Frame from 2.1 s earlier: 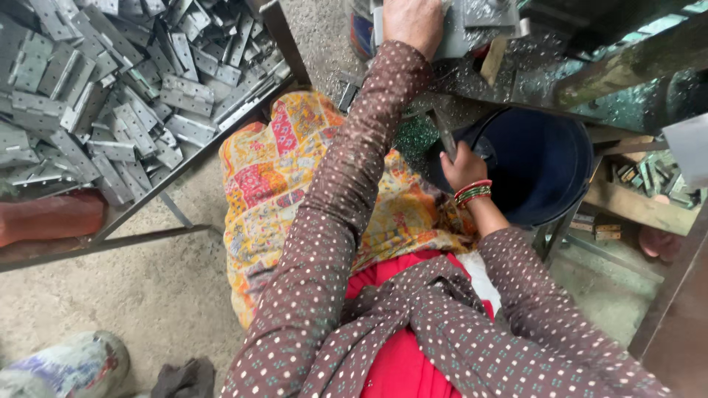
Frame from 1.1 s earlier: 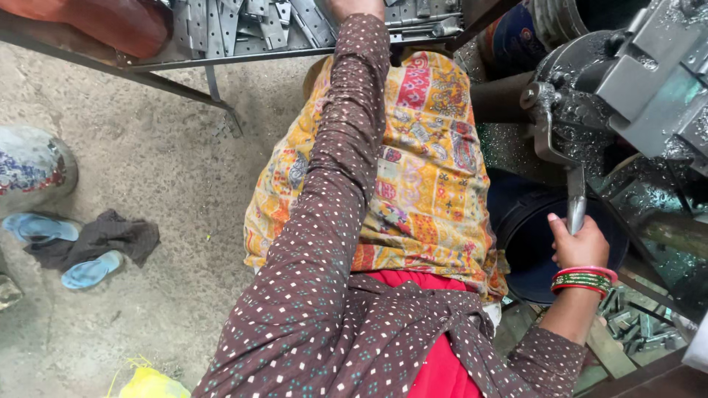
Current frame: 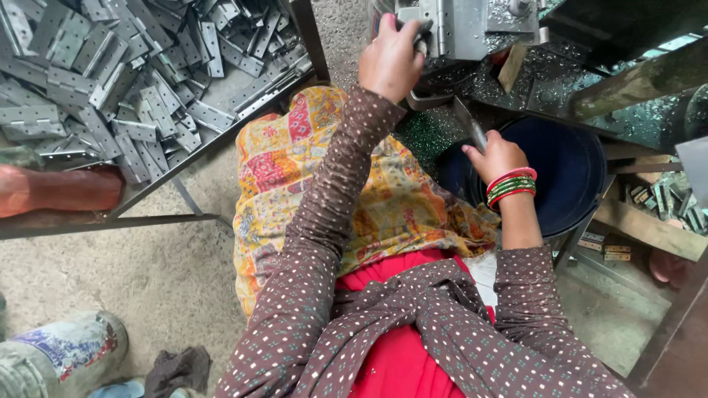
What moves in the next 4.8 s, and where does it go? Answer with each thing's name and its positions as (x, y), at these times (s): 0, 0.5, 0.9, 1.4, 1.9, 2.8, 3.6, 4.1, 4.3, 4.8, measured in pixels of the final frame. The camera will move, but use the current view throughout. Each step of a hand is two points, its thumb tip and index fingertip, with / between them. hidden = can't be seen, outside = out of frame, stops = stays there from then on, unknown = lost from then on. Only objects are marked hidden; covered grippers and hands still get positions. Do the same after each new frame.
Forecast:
metal machine lever handle: (467, 119) (464, 125) (461, 124) (454, 130) (453, 129) (457, 129) (456, 122) (457, 127) (459, 125) (457, 114)
steel butt hinge: (431, 27) (452, 32) (451, 27) hidden hidden (461, 27) (456, 34) (452, 39) (451, 41) (454, 22)
left hand: (417, 42)/(415, 15) (458, 64)/(449, 40) (460, 41)/(449, 18) unknown
right hand: (465, 148)/(490, 146) (457, 151)/(486, 147) (458, 151)/(483, 149) (451, 156)/(470, 155) (448, 155)/(462, 157) (453, 156)/(473, 157) (454, 154)/(475, 152) (455, 156)/(472, 154) (459, 142)/(479, 129) (458, 138)/(476, 127)

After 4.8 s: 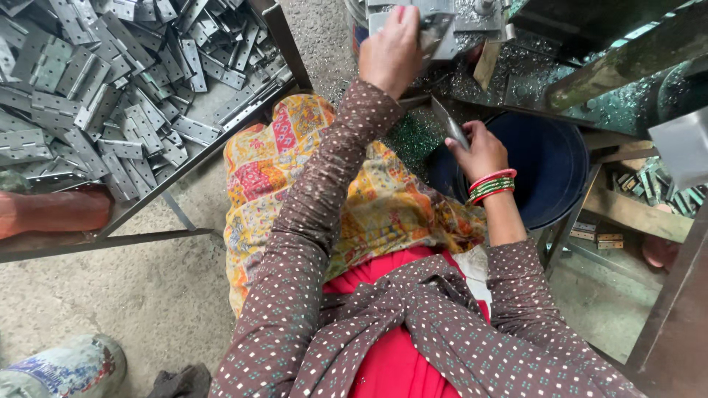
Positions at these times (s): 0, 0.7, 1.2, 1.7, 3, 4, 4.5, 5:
steel butt hinge: (434, 31) (415, 21) (440, 20) (441, 27) (443, 20) hidden hidden hidden
left hand: (422, 36)/(418, 22) (418, 53)/(399, 24) (435, 35)/(429, 19) (442, 37)/(434, 16) (428, 21)/(428, 19) unknown
right hand: (447, 143)/(465, 131) (446, 146)/(465, 137) (445, 151)/(462, 148) (446, 157)/(465, 154) (447, 151)/(464, 147) (452, 156)/(472, 158) (453, 153)/(469, 158) (452, 149)/(469, 153)

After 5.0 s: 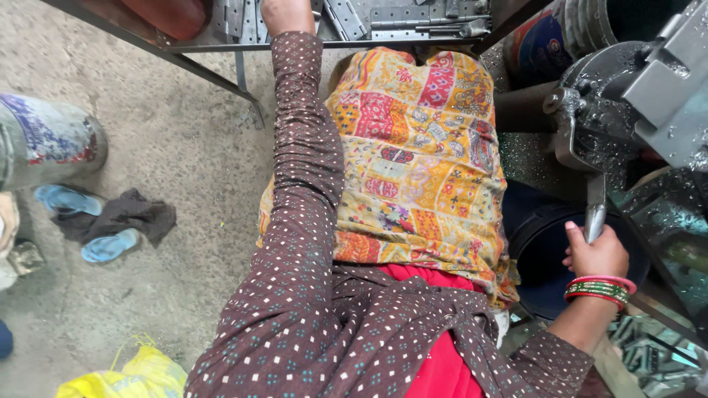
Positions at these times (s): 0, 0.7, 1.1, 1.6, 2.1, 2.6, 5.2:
metal machine lever handle: (596, 197) (590, 189) (583, 189) (576, 190) (560, 190) (572, 185) (569, 184)
steel butt hinge: hidden (633, 85) (675, 112) (672, 111) (670, 103) (670, 105) hidden
left hand: (292, 1)/(293, 3) (618, 70)/(623, 50) (641, 138)/(662, 100) (645, 140)/(672, 102) (658, 119)/(664, 93) (659, 120)/(661, 98) unknown
right hand: (569, 224)/(578, 237) (565, 214)/(587, 224) (558, 214)/(579, 224) (556, 212)/(575, 223) (543, 209)/(556, 219) (550, 206)/(564, 217) (545, 210)/(562, 219)

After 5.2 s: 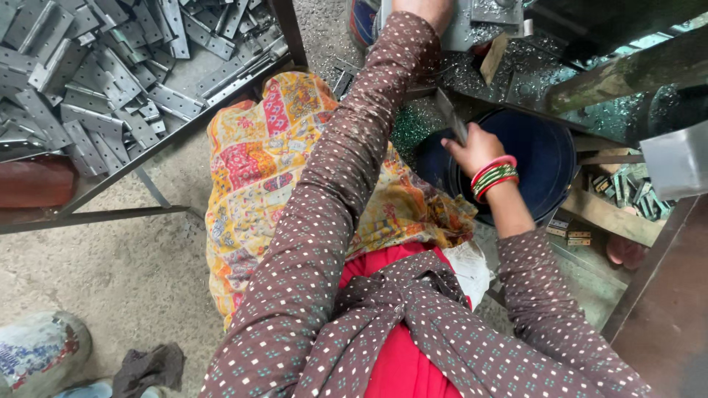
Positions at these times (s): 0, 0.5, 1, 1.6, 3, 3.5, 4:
steel butt hinge: hidden (399, 13) (429, 26) (465, 42) (446, 10) hidden hidden
right hand: (446, 145)/(466, 143) (440, 144)/(459, 144) (448, 140)/(471, 140) (447, 138)/(471, 138) (435, 147)/(449, 148) (441, 142)/(458, 141) (445, 142)/(464, 143)

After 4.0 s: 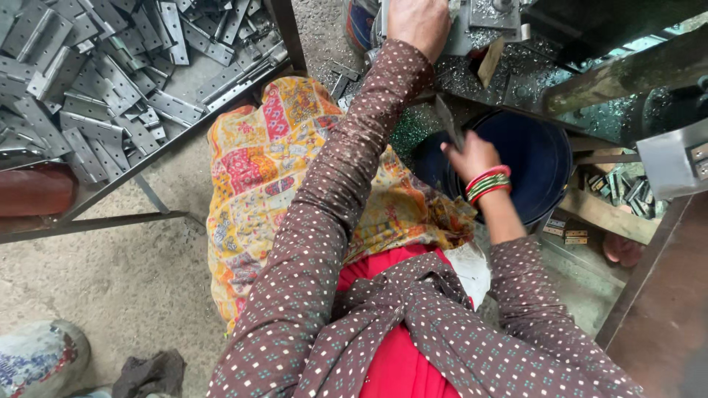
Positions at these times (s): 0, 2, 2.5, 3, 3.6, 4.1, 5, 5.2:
metal machine lever handle: (447, 119) (468, 117) (469, 116) (452, 110) (448, 115) (439, 126) (447, 114) (437, 125)
right hand: (444, 146)/(464, 147) (463, 150)/(479, 155) (463, 147)/(480, 150) (448, 140)/(471, 138) (446, 142)/(467, 141) (434, 147)/(447, 150) (445, 148)/(464, 147) (435, 146)/(451, 148)

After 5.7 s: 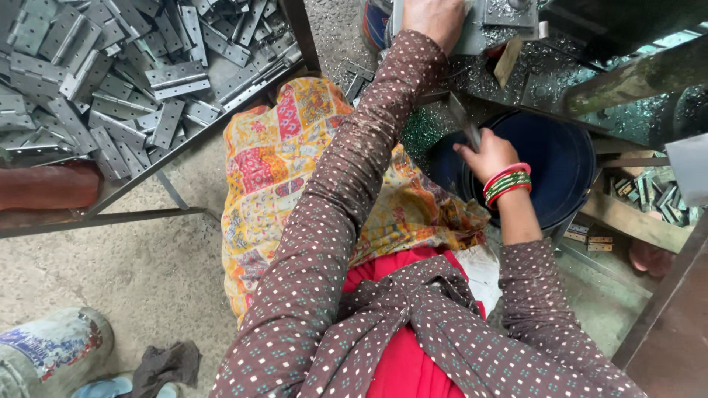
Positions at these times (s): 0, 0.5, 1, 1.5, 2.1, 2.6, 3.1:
steel butt hinge: hidden hidden (490, 50) (464, 28) (438, 7) (460, 14) (461, 11)
left hand: (453, 3)/(451, 7) (452, 3)/(450, 8) (468, 64)/(473, 46) outside (435, 31)/(421, 0) (454, 26)/outside (453, 23)/(453, 9)

